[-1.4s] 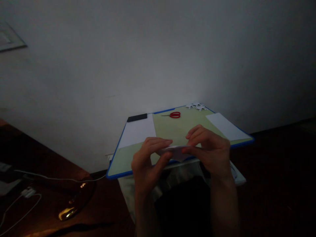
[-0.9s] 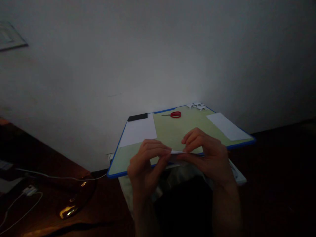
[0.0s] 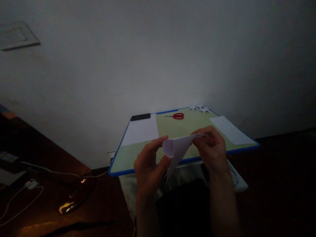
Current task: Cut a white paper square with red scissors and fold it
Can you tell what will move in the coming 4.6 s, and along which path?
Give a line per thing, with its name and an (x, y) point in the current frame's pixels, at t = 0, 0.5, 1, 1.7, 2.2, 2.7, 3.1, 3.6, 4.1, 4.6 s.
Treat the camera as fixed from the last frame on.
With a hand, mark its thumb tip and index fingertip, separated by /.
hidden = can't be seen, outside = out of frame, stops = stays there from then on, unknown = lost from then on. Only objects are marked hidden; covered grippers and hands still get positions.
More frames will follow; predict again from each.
folded white paper: (179, 149) (180, 171) (179, 171) (177, 169) (179, 170) (179, 173) (177, 175) (180, 177) (177, 164) (180, 166)
left hand: (172, 155)/(165, 139) (180, 164)/(176, 150) (177, 160)/(175, 147) (177, 157)/(177, 147) (179, 160)/(178, 150) (183, 161)/(179, 154) (181, 162)/(177, 157) (184, 165)/(179, 156) (181, 170)/(178, 151) (186, 176)/(179, 153)
right hand: (193, 138)/(198, 136) (178, 153)/(180, 147) (178, 148)/(174, 139) (183, 149)/(184, 143) (184, 151)/(185, 147) (184, 154)/(185, 149) (183, 158)/(183, 152) (184, 160)/(184, 154) (185, 156)/(185, 152) (187, 158)/(188, 153)

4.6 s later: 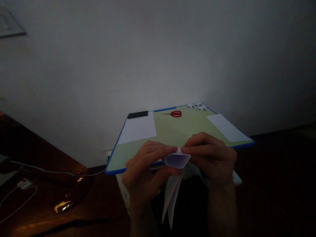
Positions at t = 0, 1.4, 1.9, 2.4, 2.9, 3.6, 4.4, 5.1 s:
folded white paper: (178, 165) (182, 159) (174, 157) (181, 154) (181, 156) (181, 158) (174, 157) (181, 169)
right hand: (184, 156)/(186, 151) (194, 147)/(195, 146) (191, 151)/(192, 149) (190, 154)/(192, 150) (194, 158)/(193, 153) (190, 155)/(191, 155) (194, 145)/(194, 147) (208, 152)/(203, 156)

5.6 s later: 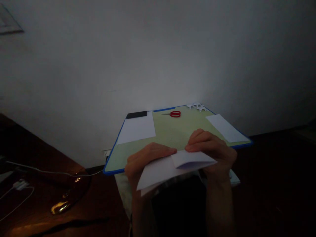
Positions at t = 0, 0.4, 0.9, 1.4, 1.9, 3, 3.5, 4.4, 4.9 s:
folded white paper: (174, 167) (183, 163) (185, 162) (189, 174) (192, 181) (185, 183) (185, 182) (167, 132) (168, 131)
left hand: (168, 168)/(176, 154) (177, 160)/(176, 158) (164, 156)/(170, 154) (168, 166)/(178, 161) (174, 172)/(184, 165) (173, 177)/(185, 169) (165, 177)/(177, 166) (155, 133)/(155, 138) (163, 132)/(162, 134)
right hand: (195, 156)/(189, 151) (197, 151)/(194, 147) (193, 156)/(188, 144) (200, 169)/(189, 159) (190, 171)/(178, 166) (196, 175)/(182, 169) (201, 165)/(197, 162) (183, 132)/(183, 139) (165, 149)/(170, 124)

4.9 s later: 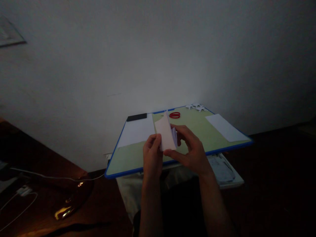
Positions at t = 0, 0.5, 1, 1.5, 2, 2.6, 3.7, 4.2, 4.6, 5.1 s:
folded white paper: (166, 134) (171, 130) (168, 133) (174, 150) (169, 156) (172, 156) (169, 153) (164, 150) (171, 155) (175, 156)
left hand: (162, 134)/(161, 136) (181, 154)/(174, 133) (163, 146)/(168, 136) (170, 152)/(171, 147) (164, 157)/(164, 156) (164, 146)/(165, 162) (163, 149)/(161, 150) (155, 145)/(152, 145) (170, 159)/(166, 158) (167, 158)/(168, 161)
right hand: (164, 151)/(168, 126) (167, 145)/(172, 123) (177, 144)/(180, 126) (181, 151)/(179, 150) (177, 153)/(177, 156) (170, 140)/(171, 142) (173, 138)/(174, 142) (175, 145)/(180, 133) (170, 158)/(165, 141) (174, 157)/(169, 142)

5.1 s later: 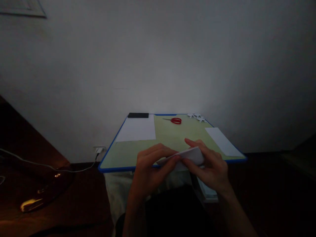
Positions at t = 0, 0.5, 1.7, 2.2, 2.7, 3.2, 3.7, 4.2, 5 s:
folded white paper: (187, 157) (187, 165) (173, 146) (177, 151) (190, 144) (188, 148) (179, 146) (186, 146) (179, 147)
left hand: (179, 158)/(180, 160) (183, 170)/(187, 173) (160, 142)/(162, 147) (171, 145)/(169, 148) (181, 147)/(179, 154) (180, 149)/(178, 157) (170, 146)/(167, 157) (178, 146)/(176, 153) (172, 146)/(170, 151)
right hand: (183, 159)/(184, 142) (185, 166)/(183, 166) (170, 148)/(171, 138) (178, 151)/(181, 150) (187, 146)/(200, 119) (188, 151)/(195, 124) (190, 146)/(198, 125) (183, 147)/(200, 117) (190, 145)/(201, 121)

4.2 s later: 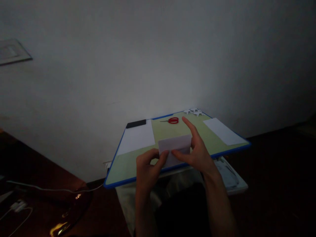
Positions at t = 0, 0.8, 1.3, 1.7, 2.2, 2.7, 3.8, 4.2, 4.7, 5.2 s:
folded white paper: (175, 149) (169, 152) (165, 151) (165, 152) (167, 154) (171, 150) (155, 159) (171, 162) (172, 164) (166, 163)
left hand: (167, 152)/(167, 159) (161, 153)/(161, 158) (167, 153)/(166, 153) (166, 156)/(165, 157) (157, 159)/(158, 162) (146, 156)/(147, 153) (153, 158)/(154, 163) (168, 161)/(168, 165) (164, 152)/(165, 156) (160, 155)/(160, 161)
right hand: (170, 151)/(183, 118) (179, 148)/(186, 121) (168, 153)/(177, 122) (166, 156)/(174, 122) (169, 156)/(171, 124) (172, 151)/(176, 123) (181, 148)/(184, 124) (166, 155)/(164, 155) (166, 154)/(164, 157) (165, 152)/(165, 156)

